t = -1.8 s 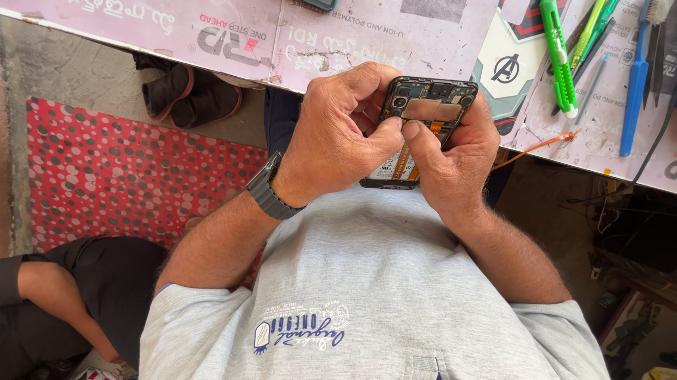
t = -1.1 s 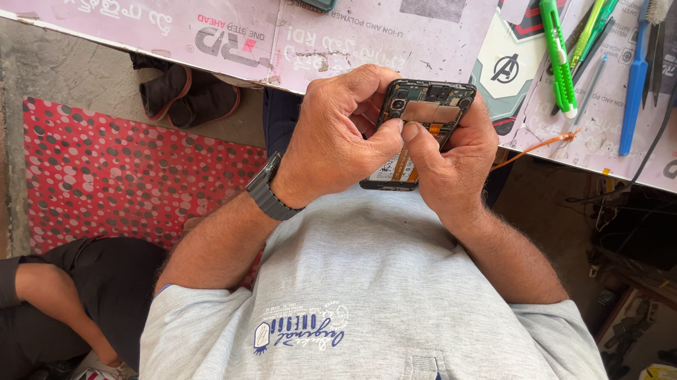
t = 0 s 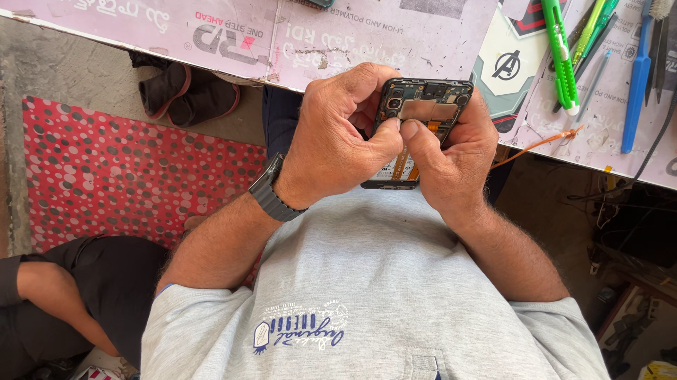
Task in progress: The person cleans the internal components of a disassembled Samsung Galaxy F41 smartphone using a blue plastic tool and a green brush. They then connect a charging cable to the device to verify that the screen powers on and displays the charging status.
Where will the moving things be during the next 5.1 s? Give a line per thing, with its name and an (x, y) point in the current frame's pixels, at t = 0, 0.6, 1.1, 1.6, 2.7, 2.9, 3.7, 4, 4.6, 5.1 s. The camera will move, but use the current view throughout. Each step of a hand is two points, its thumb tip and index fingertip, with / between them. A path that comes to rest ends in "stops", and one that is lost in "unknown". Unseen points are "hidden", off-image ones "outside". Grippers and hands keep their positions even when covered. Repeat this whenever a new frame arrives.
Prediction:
left hand: (393, 122)/(406, 89) (394, 124)/(406, 85) (391, 126)/(405, 87) (392, 121)/(399, 87) (384, 126)/(397, 70) (382, 124)/(400, 61) (388, 128)/(408, 68) (390, 130)/(407, 68) (392, 123)/(397, 93) (388, 122)/(390, 94)
right hand: (414, 123)/(425, 105) (413, 125)/(425, 108) (410, 121)/(424, 108) (414, 124)/(420, 105) (418, 122)/(420, 96) (417, 120)/(420, 91) (421, 123)/(433, 104) (418, 124)/(432, 101) (417, 128)/(428, 107) (415, 134)/(428, 110)

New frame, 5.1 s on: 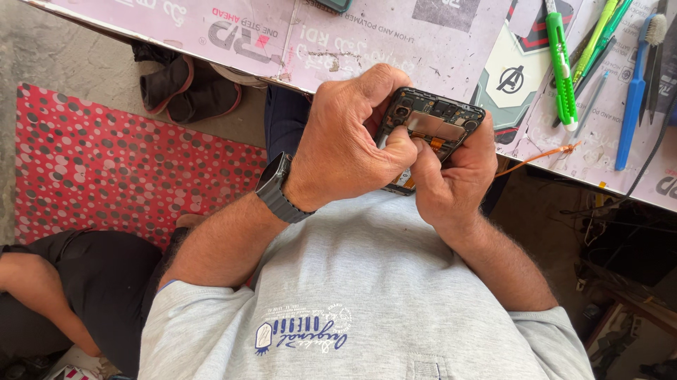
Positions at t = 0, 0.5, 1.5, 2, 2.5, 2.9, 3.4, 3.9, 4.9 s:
black smartphone with open back: (426, 137) (423, 131) (429, 66) (491, 41) (442, 41) (431, 43) (433, 55) (425, 40) (427, 43)
left hand: (402, 127)/(407, 100) (408, 118)/(425, 88) (413, 52)/(422, 29) (449, 44)/(465, 16) (431, 21)/(448, 1) (429, 23)/(442, 18) (432, 44)/(439, 24) (430, 38)/outside (432, 37)/(446, 0)
right hand: (424, 140)/(439, 118) (429, 125)/(438, 96) (386, 145)/(493, 35) (562, 80)/(466, 46) (470, 70)/(445, 32) (455, 84)/(448, 47) (453, 85)/(453, 53) (482, 98)/(482, 87) (452, 103)/(459, 88)

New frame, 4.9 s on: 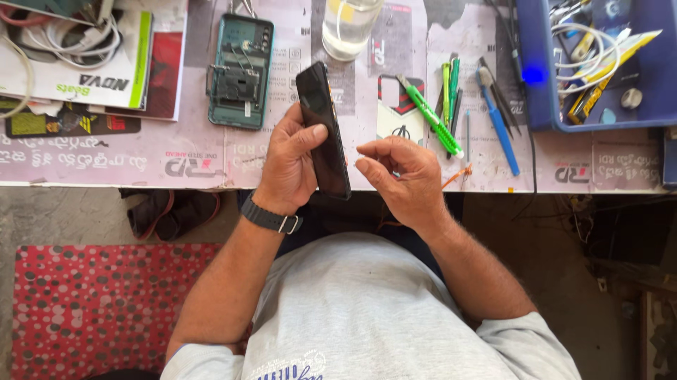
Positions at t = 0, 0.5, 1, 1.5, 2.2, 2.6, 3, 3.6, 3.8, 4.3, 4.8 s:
black smartphone with open back: (324, 131) (318, 129) (340, 137) (332, 129) (313, 132) (307, 140) (307, 140) (305, 136) (302, 127) (316, 179) (350, 204)
black multi-head charging cable: (532, 75) (532, 75) (532, 75) (532, 75) (532, 75) (532, 75) (486, 73) (515, 214) (455, 242) (449, 212) (420, 214)
left hand: (322, 128)/(328, 100) (318, 128)/(323, 99) (346, 142)/(337, 108) (326, 139)/(338, 110) (305, 134)/(331, 112) (305, 139)/(329, 117) (309, 140)/(331, 119) (308, 136)/(329, 115) (302, 128)/(325, 107) (314, 189)/(348, 164) (335, 214)/(373, 214)
right hand: (358, 164)/(360, 152) (347, 185)/(351, 167) (361, 175)/(362, 161) (358, 161)/(351, 154) (478, 181)/(489, 171) (494, 9)/(497, 12) (495, 5)/outside (546, 157)/(549, 148) (449, 209)/(476, 198) (437, 189)/(481, 201) (416, 195)/(410, 194)

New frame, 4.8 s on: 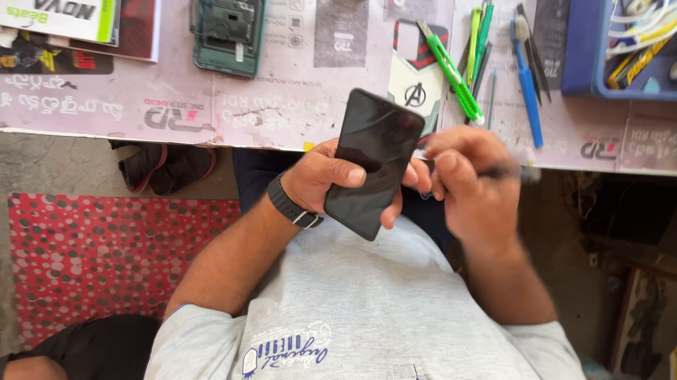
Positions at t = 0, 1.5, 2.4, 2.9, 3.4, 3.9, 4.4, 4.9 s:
black smartphone with open back: (373, 163) (340, 83) (328, 74) (341, 75) (348, 77) (328, 72) (331, 66) (351, 82)
black multi-head charging cable: (455, 177) (413, 176) (417, 161) (422, 163) (421, 165) (418, 160) (418, 160) (418, 175)
left hand: (356, 173)/(399, 175) (312, 58)/(352, 45) (312, 51)/(341, 29) (316, 49)/(355, 40) (316, 49)/(362, 45) (311, 48)/(338, 28) (304, 41)/(343, 29) (325, 58)/(358, 49)
right hand: (448, 157)/(439, 156) (383, 158)/(392, 147) (388, 146)/(397, 141) (392, 148)/(401, 140) (392, 147)/(402, 141) (393, 142)/(404, 138) (390, 143)/(404, 135) (392, 154)/(405, 143)

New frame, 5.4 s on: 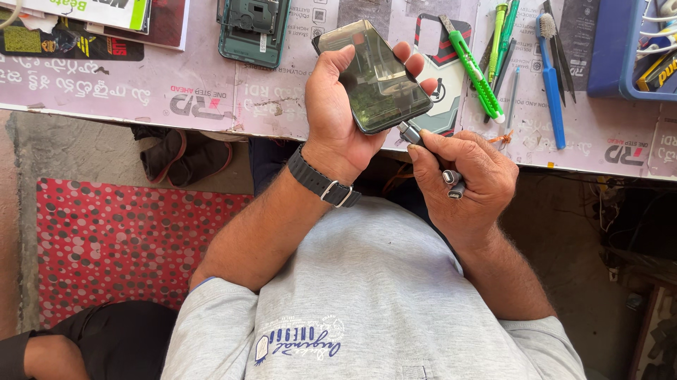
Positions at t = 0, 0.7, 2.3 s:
black smartphone with open back: (373, 76) (355, 65) (346, 67)
left hand: (348, 50)/(380, 39) (334, 48)/(369, 30) (327, 42)/(368, 27)
right hand: (413, 144)/(426, 135) (416, 142)/(427, 137) (481, 121)/(484, 110)

